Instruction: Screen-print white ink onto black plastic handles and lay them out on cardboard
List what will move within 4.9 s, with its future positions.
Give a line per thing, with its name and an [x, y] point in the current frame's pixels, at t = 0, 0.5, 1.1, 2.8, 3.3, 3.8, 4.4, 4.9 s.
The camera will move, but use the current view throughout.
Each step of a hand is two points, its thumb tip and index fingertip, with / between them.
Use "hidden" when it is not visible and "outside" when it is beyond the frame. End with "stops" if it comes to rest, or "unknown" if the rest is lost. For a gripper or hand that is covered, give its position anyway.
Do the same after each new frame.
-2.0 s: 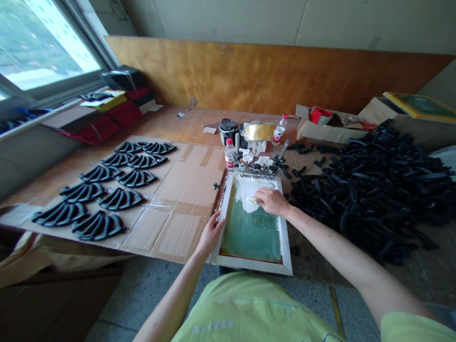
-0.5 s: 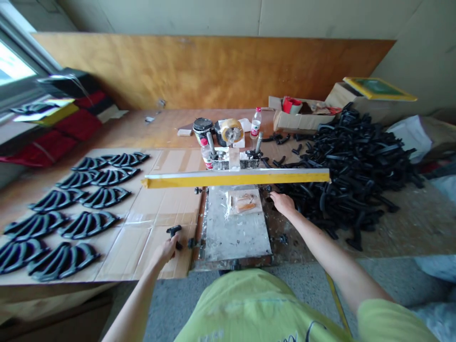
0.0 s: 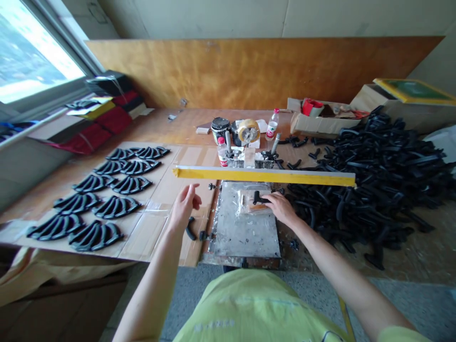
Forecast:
hinged screen-printing frame: [258, 174] [253, 213] [249, 217] [258, 175] [258, 175] [253, 212] [250, 217] [250, 218]
small wooden squeegee: [249, 157] [249, 157] [244, 198] [248, 160] [248, 160] [248, 160] [244, 196] [246, 202]
black plastic handle: [261, 199] hidden hidden [175, 236] stops
left hand: [193, 188]/[199, 190] [207, 198]/[216, 198] [220, 218]/[218, 211] [180, 232]/[181, 248] [191, 190]/[198, 192] [204, 199]/[214, 199] [219, 219]/[218, 211] [219, 218]/[217, 210]
right hand: [269, 203]/[265, 197] [281, 185]/[279, 190] [256, 198]/[252, 201] [290, 212]/[283, 210] [274, 200]/[266, 192] [281, 190]/[274, 188] [254, 195]/[250, 197] [250, 203]/[246, 202]

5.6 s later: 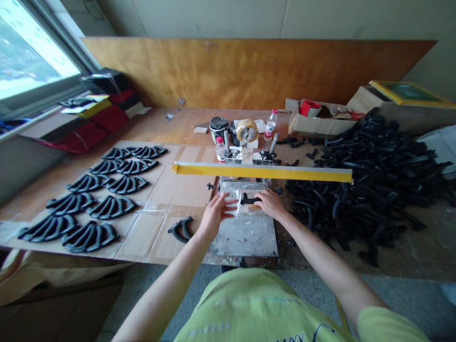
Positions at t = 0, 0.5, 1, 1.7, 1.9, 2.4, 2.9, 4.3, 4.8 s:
hinged screen-printing frame: [256, 171] [256, 171] [256, 171] [250, 213] [249, 217] [247, 216] [247, 218] [257, 175] [257, 175]
small wooden squeegee: [247, 156] [247, 156] [247, 156] [247, 156] [247, 156] [246, 203] [245, 182] [245, 156] [245, 156]
black plastic handle: [250, 200] [163, 245] [175, 242] [169, 236] stops
black plastic handle: hidden hidden [294, 194] hidden hidden hidden hidden [163, 246] [157, 242]
black plastic handle: hidden hidden hidden hidden hidden hidden hidden [291, 194] [259, 200]
left hand: [224, 193]/[229, 193] [170, 243]/[178, 251] [181, 219]/[180, 229] [204, 203]/[212, 201] [216, 220]/[214, 211] [218, 222]/[214, 212] [215, 219]/[212, 209] [170, 244]/[173, 257] [193, 189]/[198, 193]
right hand: [254, 205]/[253, 200] [287, 213]/[283, 212] [295, 198]/[297, 194] [280, 186]/[274, 184] [263, 177]/[260, 167] [252, 203]/[249, 206] [246, 188]/[240, 179] [291, 201]/[295, 195] [265, 202]/[259, 197]

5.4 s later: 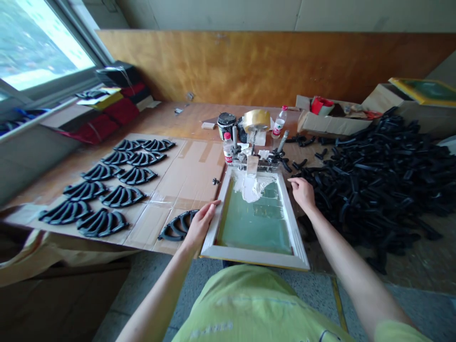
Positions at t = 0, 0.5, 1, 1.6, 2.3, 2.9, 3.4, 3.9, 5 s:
hinged screen-printing frame: [254, 214] [252, 213] [253, 213] [271, 166] [278, 173] [278, 173] [272, 176] [253, 214] [261, 201]
small wooden squeegee: [252, 164] [253, 194] [253, 201] [252, 152] [252, 152] [252, 152] [252, 152] [251, 177] [257, 155]
black plastic handle: hidden hidden hidden [258, 198] [176, 245] [166, 234] stops
black plastic handle: hidden hidden hidden hidden [285, 192] [257, 197] [257, 198] hidden hidden
left hand: [215, 206]/[220, 202] [222, 217]/[219, 208] [223, 216]/[220, 208] [207, 164]/[218, 163] [177, 240]/[180, 243] [177, 227]/[176, 239] [204, 167]/[220, 166] [224, 212]/[221, 205] [209, 185]/[218, 184]
right hand: [287, 182]/[281, 179] [258, 194]/[254, 196] [256, 201]/[250, 201] [278, 182]/[277, 179] [282, 194]/[281, 197] [262, 200]/[257, 197] [277, 193]/[275, 188] [252, 179]/[249, 175] [280, 160]/[281, 154]

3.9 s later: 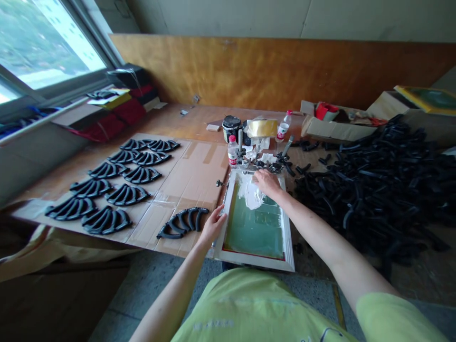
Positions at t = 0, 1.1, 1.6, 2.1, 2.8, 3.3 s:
hinged screen-printing frame: [256, 217] [265, 204] [277, 169] stops
small wooden squeegee: [256, 180] [263, 158] stops
black plastic handle: [199, 219] [199, 219] [199, 219] [199, 219] [191, 211] [190, 208]
black plastic handle: [192, 219] [192, 219] [192, 219] [192, 219] [192, 219] [188, 209]
black plastic handle: [184, 221] [184, 221] [184, 221] [184, 221] [184, 221] [180, 211]
black plastic handle: [176, 226] [176, 226] [176, 226] [176, 226] [176, 226] [158, 209]
black plastic handle: [168, 234] [168, 234] [168, 234] [168, 234] [168, 234] [166, 219]
black plastic handle: hidden hidden [258, 202] [165, 251] [154, 229] [149, 225]
left hand: [228, 214]/[225, 207] [216, 186]/[224, 186] [241, 209]/[246, 210] [164, 245]/[175, 251] [157, 229]/[160, 237] [172, 223]/[172, 217]
right hand: [256, 182]/[254, 177] [285, 164]/[286, 158] [265, 207]/[262, 205] [199, 230]/[199, 226] [191, 220]/[191, 216] [183, 223]/[181, 215]

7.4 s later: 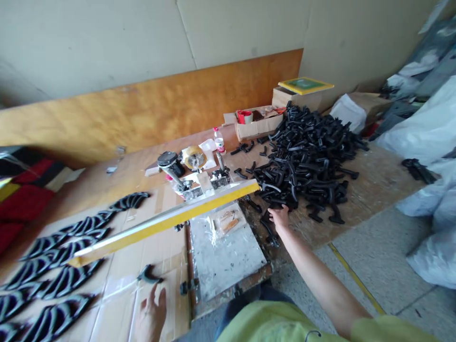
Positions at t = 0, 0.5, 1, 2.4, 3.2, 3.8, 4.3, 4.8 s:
hinged screen-printing frame: [187, 215] [187, 215] [187, 215] [220, 244] [208, 204] [212, 200] [212, 200] [217, 234]
small wooden squeegee: [204, 182] [204, 182] [204, 182] [209, 231] [192, 189] stops
black plastic handle: [276, 206] [241, 213] [221, 223] hidden [224, 222] [185, 254] [150, 283] [129, 289]
black plastic handle: hidden hidden hidden hidden hidden [259, 219] [215, 224] hidden
left hand: [162, 292]/[161, 285] [163, 275]/[163, 274] unknown
right hand: [271, 208]/[280, 205] [245, 217]/[246, 210] [228, 227]/[219, 223] [217, 228]/[216, 231] [229, 217]/[228, 212] [275, 213]/[273, 212] [229, 222]/[221, 223] [242, 200]/[239, 200]

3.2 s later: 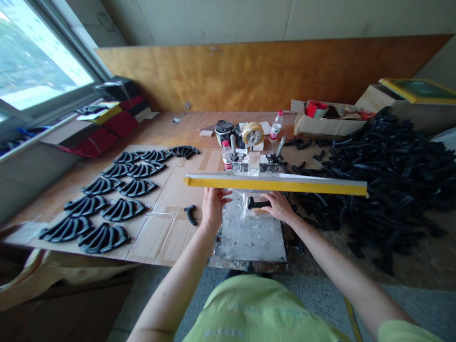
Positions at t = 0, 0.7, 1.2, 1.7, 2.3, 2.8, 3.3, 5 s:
hinged screen-printing frame: [268, 183] [266, 181] [266, 181] [259, 213] [255, 222] [256, 223] [267, 184] [260, 214]
small wooden squeegee: [254, 162] [254, 162] [254, 162] [254, 162] [256, 208] [253, 183] [253, 163] [253, 163]
black plastic handle: [259, 204] [218, 213] [187, 221] [184, 218] stops
black plastic handle: hidden [303, 221] [262, 204] hidden hidden hidden [258, 203] [179, 221]
right hand: [266, 203]/[266, 198] [311, 222]/[309, 220] [266, 207]/[258, 204] [287, 193]/[283, 192] [260, 207]/[256, 209] [252, 190]/[248, 181] [271, 197]/[271, 193] [289, 185]/[286, 185]

